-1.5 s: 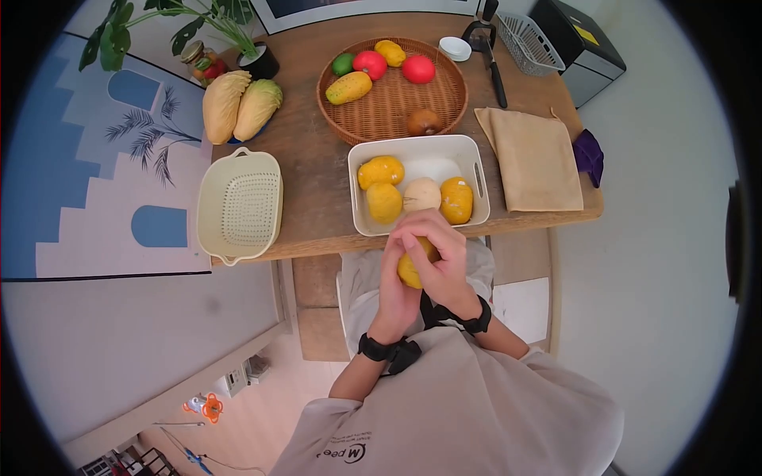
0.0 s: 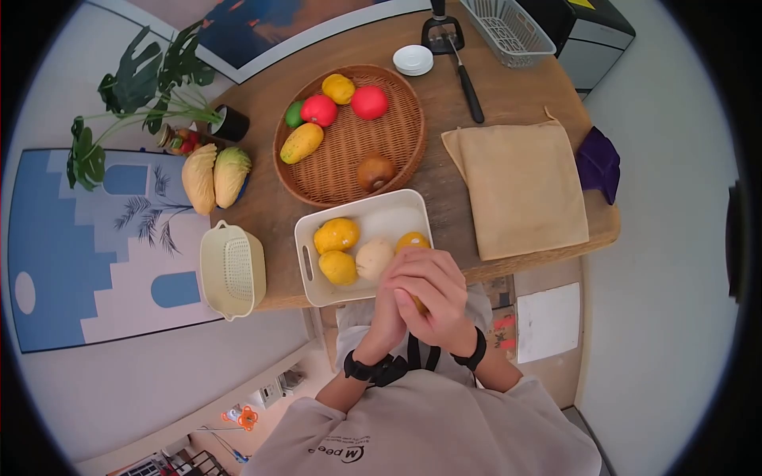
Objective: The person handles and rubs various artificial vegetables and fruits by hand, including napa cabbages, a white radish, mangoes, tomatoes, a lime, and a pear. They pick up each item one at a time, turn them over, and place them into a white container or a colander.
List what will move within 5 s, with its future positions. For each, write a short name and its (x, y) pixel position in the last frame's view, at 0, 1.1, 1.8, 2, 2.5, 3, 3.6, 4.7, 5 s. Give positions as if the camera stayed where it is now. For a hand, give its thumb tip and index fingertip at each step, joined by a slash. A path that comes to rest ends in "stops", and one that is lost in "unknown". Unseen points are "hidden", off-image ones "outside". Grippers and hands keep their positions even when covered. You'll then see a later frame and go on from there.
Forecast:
smooth yellow mango: (417, 300) (333, 314) (306, 295) (336, 278) (330, 282) (325, 286) hidden (323, 280) (324, 300)
left hand: (405, 270)/(424, 255) (338, 281)/(361, 270) (306, 273)/(325, 255) (329, 256)/(347, 249) (352, 260)/(373, 260) (319, 259)/(332, 261) (320, 280)/(339, 268) (311, 255)/(325, 256) (324, 283)/(338, 277)
right hand: (398, 289)/(396, 281) (305, 304)/(293, 293) (285, 297)/(282, 286) (315, 271)/(318, 262) (331, 288)/(329, 283) (307, 318)/(303, 312) (317, 312)/(312, 306) (305, 311)/(303, 300) (310, 303)/(310, 295)

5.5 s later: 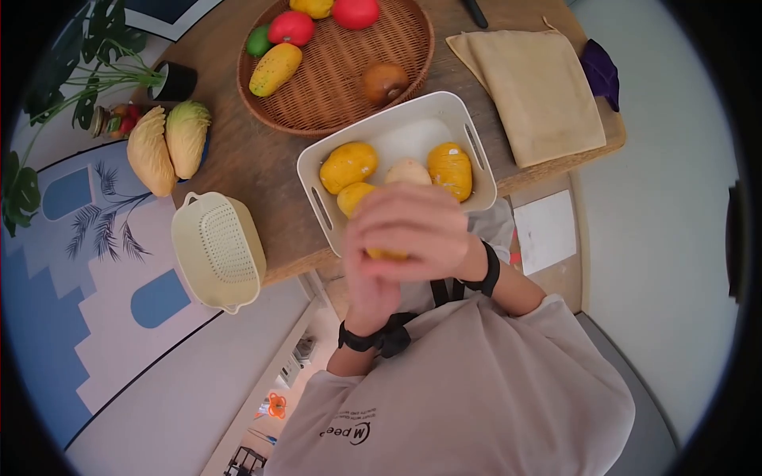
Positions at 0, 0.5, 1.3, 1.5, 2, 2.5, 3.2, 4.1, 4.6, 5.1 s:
smooth yellow mango: (388, 242) (386, 225) (372, 236) (394, 223) (377, 233) (376, 246) (388, 234) (374, 248) (365, 222) (370, 245)
left hand: (364, 215)/(376, 188) (350, 221)/(364, 194) (353, 234)/(370, 207) (354, 214)/(375, 190) (362, 231)/(371, 201) (359, 231)/(377, 206) (355, 191)/(384, 195) (369, 204)/(382, 178) (343, 207)/(370, 182) (325, 195)/(358, 177)
right hand: (366, 252)/(366, 239) (355, 236)/(359, 217) (358, 249)/(350, 239) (367, 217)/(366, 201) (362, 241)/(356, 228) (363, 258)/(356, 250) (373, 297)/(357, 281) (367, 283)/(346, 258) (351, 235)/(338, 213) (352, 310)/(339, 296)

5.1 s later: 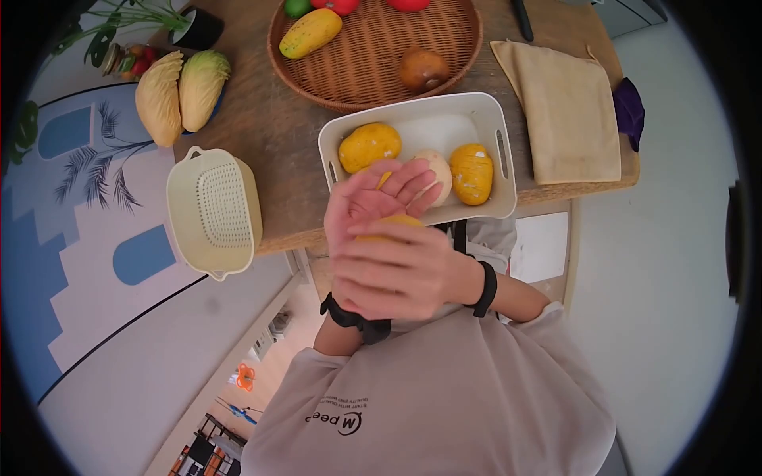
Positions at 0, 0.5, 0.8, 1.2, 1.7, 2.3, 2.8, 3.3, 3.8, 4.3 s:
smooth yellow mango: (391, 234) (387, 223) (384, 214) (387, 225) (390, 208) (385, 224) (392, 224) (390, 225) (392, 210) (413, 210)
left hand: (350, 172)/(391, 161) (378, 176)/(418, 172) (352, 172)/(403, 151) (353, 172)/(404, 153) (369, 176)/(419, 158) (365, 176)/(405, 153) (372, 182)/(409, 152) (361, 179)/(402, 158) (352, 184)/(387, 166) (374, 181)/(416, 172)
right hand: (358, 298)/(348, 283) (373, 243)/(364, 228) (362, 280)/(353, 272) (365, 243)/(355, 217) (369, 278)/(346, 243) (379, 248)/(349, 203) (377, 243)/(361, 215) (383, 236)/(377, 209) (379, 266)/(368, 245) (404, 230)/(404, 208)

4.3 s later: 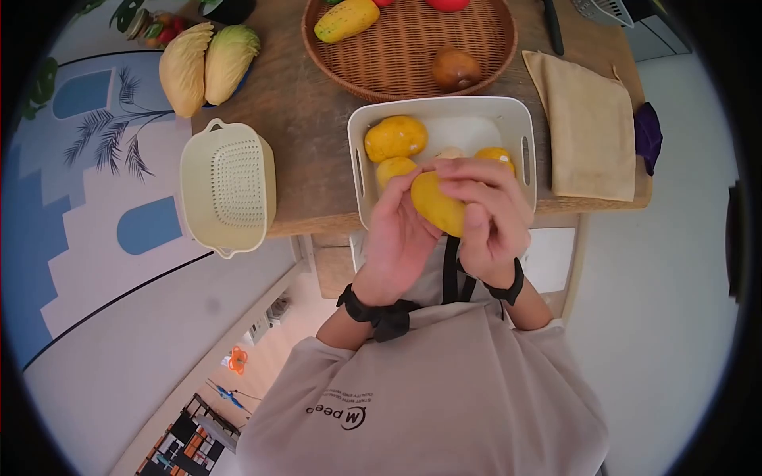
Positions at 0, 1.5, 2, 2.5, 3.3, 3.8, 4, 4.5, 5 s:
smooth yellow mango: (441, 203) (440, 205) (439, 197) (459, 204) (437, 218) (443, 217) (437, 216) (394, 219) (398, 205)
left hand: (403, 171)/(445, 167) (406, 177)/(433, 165) (396, 173)/(429, 157) (447, 199)/(454, 151) (406, 170)/(443, 158) (426, 196)/(446, 198) (415, 162)/(437, 168) (388, 158)/(398, 163) (377, 153)/(387, 165)
right hand: (432, 221)/(434, 200) (442, 189)/(448, 173) (405, 257)/(403, 246) (450, 189)/(458, 149) (400, 279)/(395, 267) (401, 254)/(410, 240) (398, 278)/(398, 266) (379, 262)/(372, 245) (403, 271)/(362, 263)

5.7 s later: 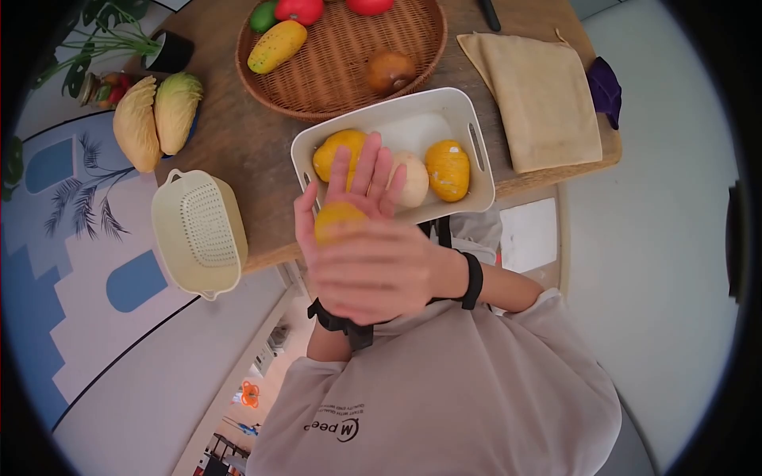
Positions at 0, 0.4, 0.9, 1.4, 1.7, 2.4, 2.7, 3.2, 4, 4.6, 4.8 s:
smooth yellow mango: (342, 228) (371, 239) (349, 233) (350, 227) (366, 220) (376, 235) (383, 221) (380, 218) (430, 151) (419, 128) (398, 138)
left hand: (305, 186)/(334, 143) (328, 202)/(358, 169) (302, 188)/(322, 159) (328, 185)/(367, 150) (333, 187)/(365, 165) (364, 212)/(365, 180) (356, 178)/(386, 160) (355, 183)/(373, 162) (379, 163)/(405, 132) (409, 196)/(408, 179) (421, 199)/(417, 182)
right hand: (339, 302)/(333, 283) (353, 259)/(335, 229) (339, 299)/(328, 286) (347, 294)/(329, 276) (348, 281)/(334, 266) (357, 229)/(362, 214) (370, 227)/(371, 210) (390, 211)/(388, 191) (423, 173)/(421, 131) (418, 145)/(408, 125) (390, 52)/(381, 30)

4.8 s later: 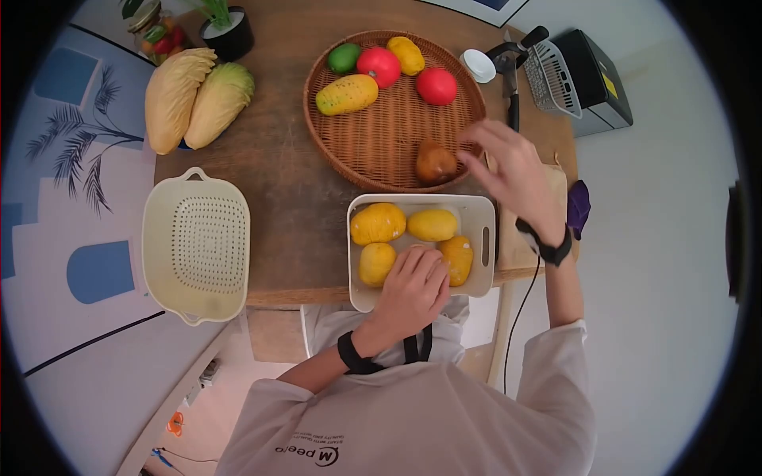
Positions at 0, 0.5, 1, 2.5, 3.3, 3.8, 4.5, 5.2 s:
speckled yellow-green papaya: (346, 94) (349, 105) (477, 174) (414, 274) (397, 284) (414, 294) (414, 293) (405, 297)
left hand: (442, 280)/(445, 266) (444, 284)/(441, 264) (450, 272)/(453, 251) (390, 230)/(411, 235) (371, 257)/(401, 250) (384, 259)/(405, 247) (385, 260)/(408, 245) (383, 264)/(404, 253)
right hand: (467, 161)/(469, 141) (345, 123)/(321, 96) (468, 170)/(478, 127) (395, 315)/(401, 312) (387, 337)/(378, 316) (407, 314)/(398, 289) (410, 308)/(417, 257) (399, 323)/(389, 303)

